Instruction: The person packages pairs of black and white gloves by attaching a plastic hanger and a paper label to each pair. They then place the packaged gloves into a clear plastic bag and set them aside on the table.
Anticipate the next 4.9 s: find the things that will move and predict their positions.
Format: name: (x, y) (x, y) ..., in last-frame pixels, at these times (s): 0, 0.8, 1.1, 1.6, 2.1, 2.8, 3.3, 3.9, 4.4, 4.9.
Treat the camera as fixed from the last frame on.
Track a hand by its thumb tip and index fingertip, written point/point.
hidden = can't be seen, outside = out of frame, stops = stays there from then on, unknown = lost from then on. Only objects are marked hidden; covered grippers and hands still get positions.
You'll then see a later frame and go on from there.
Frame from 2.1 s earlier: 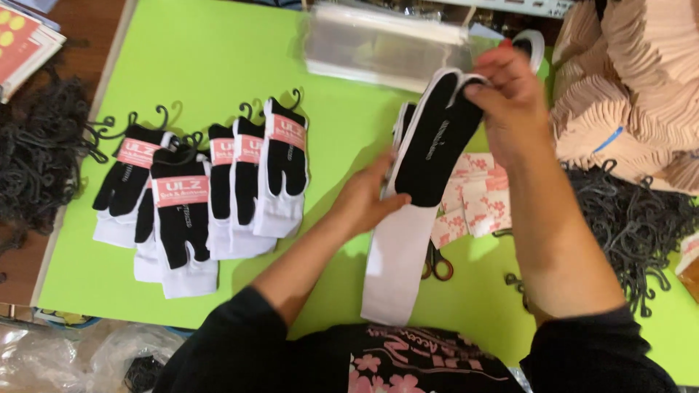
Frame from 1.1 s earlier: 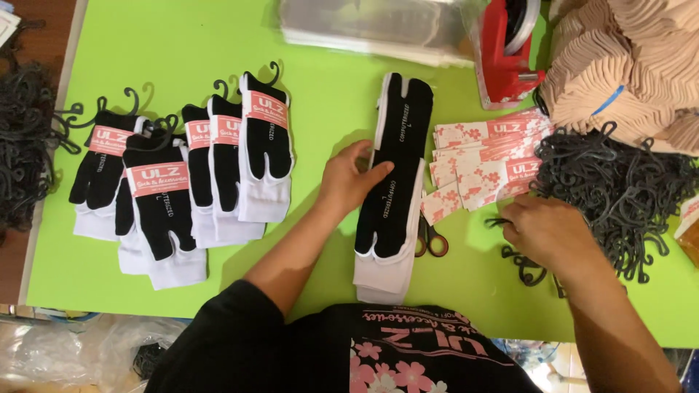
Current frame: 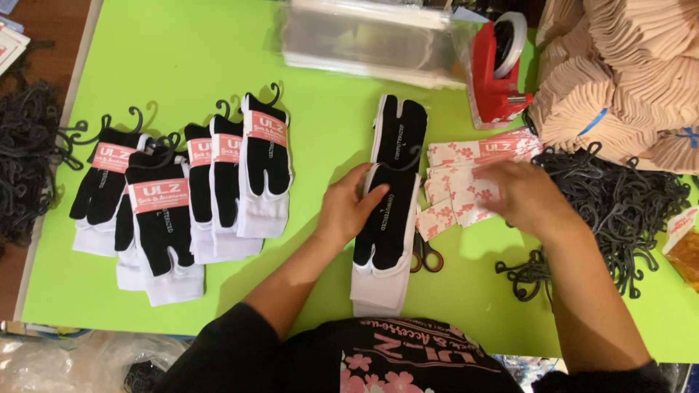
black and white split-toe sock pair: (384, 231) (384, 235) (384, 235) (385, 229) (394, 193) (395, 183) (389, 184) (389, 185) (391, 183) (288, 174)
black and white split-toe sock pair: (400, 131) (400, 131) (400, 131) (400, 131) (400, 131) (400, 131) (400, 131) (400, 131) (400, 131) (388, 200)
black plastic hanger hook: (405, 160) (405, 160) (405, 160) (405, 153) (399, 247) (399, 239) (396, 242) (396, 242) (400, 240) (309, 75)
pink floral paper label: (484, 150) (391, 197) (391, 195) (391, 188) (392, 205) (395, 194) (397, 200) (398, 200) (399, 201) (295, 119)
left hand: (387, 188)/(376, 168) (362, 189)/(356, 148) (358, 195)/(369, 186) (374, 193)/(368, 162) (367, 217)/(378, 215) (380, 203)/(382, 183) (384, 214)/(390, 200) (385, 209)/(387, 194) (386, 211)/(390, 194) (280, 163)/(268, 140)
right hand: (477, 203)/(474, 170) (429, 210)/(421, 186) (425, 199)/(412, 190) (416, 197)/(420, 177) (437, 220)/(424, 212) (408, 216)/(404, 190) (496, 105)/(510, 87) (511, 128)/(516, 132) (426, 188)/(426, 140) (410, 88)/(405, 82)

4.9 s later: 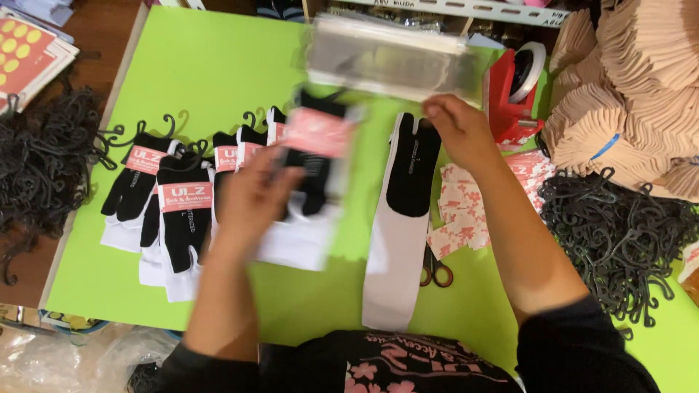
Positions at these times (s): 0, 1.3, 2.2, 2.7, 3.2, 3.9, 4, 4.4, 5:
black and white split-toe sock pair: (308, 183) (278, 184) stops
black and white split-toe sock pair: (402, 213) (386, 243) (390, 241) (388, 244) (388, 242) (390, 245) (390, 246) (383, 242) (389, 249)
black plastic hanger hook: (333, 94) (303, 110) stops
black plastic hanger hook: hidden hidden (456, 253) (450, 253) (425, 211) (407, 185) (407, 192) (407, 170) (409, 178)
pink floral paper label: (318, 133) (292, 148) stops
left hand: (301, 173)/(291, 151) (410, 241)/(412, 207) (442, 218)/(451, 194) (380, 190)/(365, 171) (427, 226)/(427, 222) (416, 213)/(406, 195) (414, 212)/(406, 197) (404, 208)/(412, 178) (407, 225)/(414, 195)
right hand: (427, 109)/(422, 104) (494, 250)/(496, 234) (546, 196)/(534, 185) (456, 275)/(453, 257) (428, 215)/(424, 212) (411, 191)/(408, 189) (420, 190)/(418, 191) (378, 265)/(372, 251) (481, 198)/(487, 174)

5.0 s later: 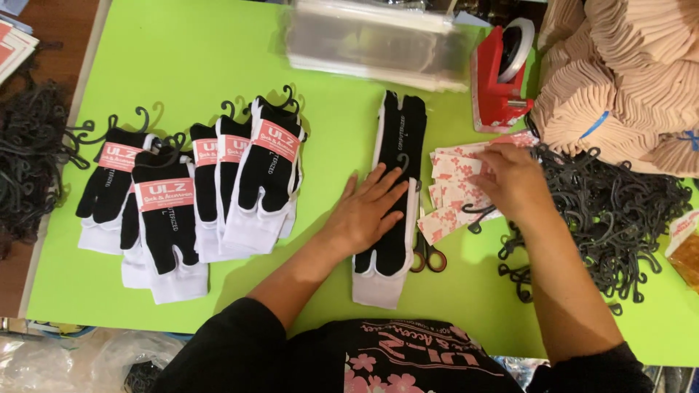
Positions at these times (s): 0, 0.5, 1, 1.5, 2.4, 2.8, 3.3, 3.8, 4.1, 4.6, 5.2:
black and white split-toe sock pair: (382, 238) (384, 239) (384, 239) (386, 237) (389, 183) (387, 182) (388, 183) (388, 184) (386, 184) (387, 182) (387, 177)
black plastic hanger hook: (401, 165) (401, 165) (401, 165) (405, 166) (396, 252) (392, 254) (393, 253) (394, 254) (392, 254) (394, 252) (335, 175)
pink floral paper label: (486, 151) (473, 157) (389, 204) (391, 204) (390, 210) (388, 209) (391, 214) (392, 215) (391, 215) (392, 214) (385, 190)
left hand: (400, 214)/(406, 183) (399, 224)/(383, 172) (358, 205)/(362, 201) (383, 207)/(378, 193) (378, 222)/(384, 202) (382, 223)/(389, 205) (382, 226)/(387, 207) (382, 226)/(387, 208) (381, 226)/(384, 208) (382, 224)/(385, 205) (334, 168)/(376, 174)
right hand: (474, 182)/(479, 158) (486, 165)/(475, 162) (425, 208)/(411, 200) (411, 203)/(406, 182) (404, 212)/(394, 199) (403, 223)/(397, 209) (512, 96)/(513, 92) (509, 93)/(516, 87) (532, 109)/(534, 109) (428, 197)/(408, 155) (419, 205)/(403, 196)

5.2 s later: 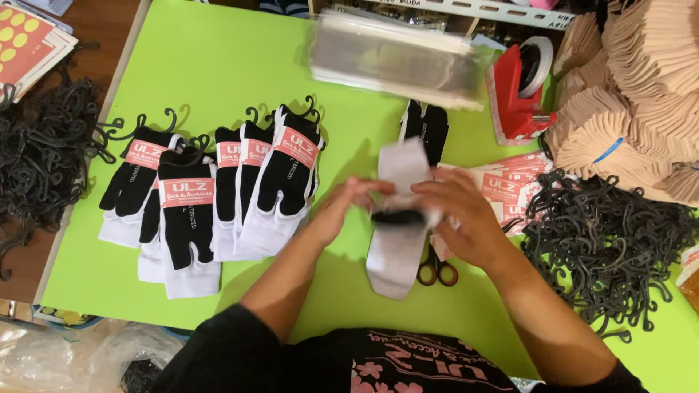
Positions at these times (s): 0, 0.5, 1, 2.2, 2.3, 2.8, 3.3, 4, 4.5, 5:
black and white split-toe sock pair: (402, 188) (289, 191) (312, 192) stops
black and white split-toe sock pair: (426, 126) (401, 210) (402, 208) (438, 177) (436, 187) (408, 218) (401, 225) (401, 231) (404, 229) (408, 218)
black plastic hanger hook: (351, 184) (309, 120) (340, 133) stops
black plastic hanger hook: hidden hidden hidden hidden hidden hidden hidden hidden (499, 231) (443, 249)
pink floral paper label: (400, 201) (293, 158) (326, 160) stops
left hand: (352, 175)/(392, 184) (278, 185)/(260, 144) (418, 172)/(383, 125) (399, 251)/(404, 244) (414, 277)/(404, 252) (393, 166)/(402, 156) (419, 213)/(424, 184) (420, 211)/(422, 182) (422, 213)/(423, 183) (457, 259)/(449, 248)
right hand: (432, 217)/(418, 206) (420, 134)/(436, 109) (435, 128)/(430, 110) (481, 64)/(494, 33) (468, 84)/(469, 57) (435, 213)/(431, 192) (398, 263)/(394, 249) (403, 258)/(401, 249) (422, 265)/(421, 264) (458, 262)/(446, 258)

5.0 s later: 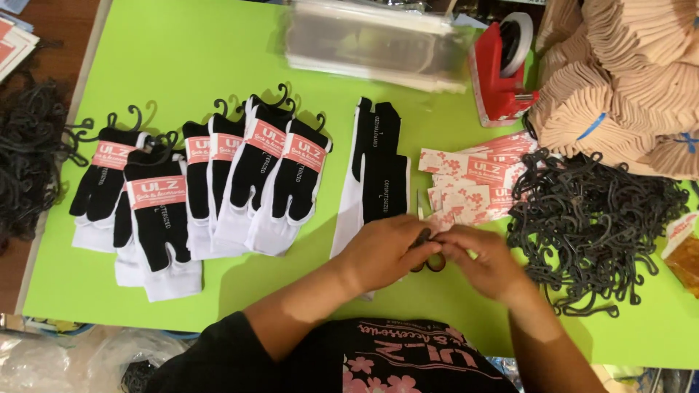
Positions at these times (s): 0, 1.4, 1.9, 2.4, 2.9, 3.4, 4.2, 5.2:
black and white split-toe sock pair: (384, 207) (384, 207) (384, 207) (384, 207) (385, 214) (390, 222) (376, 221) (381, 224)
black plastic hanger hook: hidden (573, 168) (464, 215) (459, 215) (374, 233) (411, 167) (393, 144) (393, 144)
black plastic hanger hook: (426, 237) hidden hidden (456, 307) stops
pink floral paper label: hidden hidden hidden hidden (467, 166) (467, 166) (467, 166) (387, 176)
left hand: (439, 247)/(432, 236) (314, 324)/(290, 338) (466, 238)/(467, 235) (452, 219)/(453, 207) (390, 173)/(369, 160) (419, 188)/(413, 169) (391, 202)/(393, 172) (350, 183)/(346, 160)
right hand: (442, 250)/(430, 246) (585, 181)/(580, 163) (491, 210)/(483, 198) (459, 210)/(465, 192) (380, 234)/(374, 236) (411, 178)/(413, 174) (389, 243)/(385, 227) (420, 187)/(415, 169)

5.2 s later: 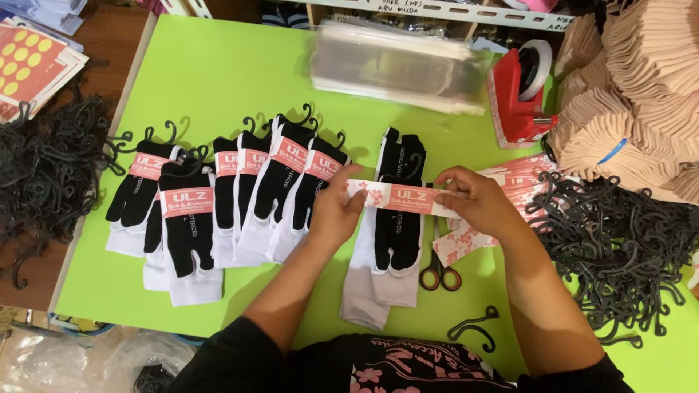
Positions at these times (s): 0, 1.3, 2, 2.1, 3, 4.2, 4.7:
black and white split-toe sock pair: (396, 242) (396, 187) (397, 187) (397, 186) (395, 188) (239, 194) (228, 194)
black and white split-toe sock pair: (367, 229) (367, 229) (367, 229) (367, 229) (367, 229) (384, 233) (368, 235)
black plastic hanger hook: (414, 166) (402, 259) (395, 256) (396, 258) (398, 258) (234, 118) (232, 110)
pink floral paper label: (406, 198) (397, 220) (394, 215) (395, 217) (398, 221) (228, 140) (224, 147)
left hand: (367, 201)/(364, 179) (375, 226)/(387, 222) (391, 229)/(396, 209) (389, 233)/(397, 214) (391, 235)/(393, 214) (221, 155)/(196, 135) (399, 198)/(394, 173)
right hand: (436, 207)/(432, 190) (428, 228)/(411, 219) (402, 238)/(410, 224) (413, 227)/(418, 220) (531, 149)/(528, 148) (414, 173)/(422, 145) (419, 190)/(417, 136)

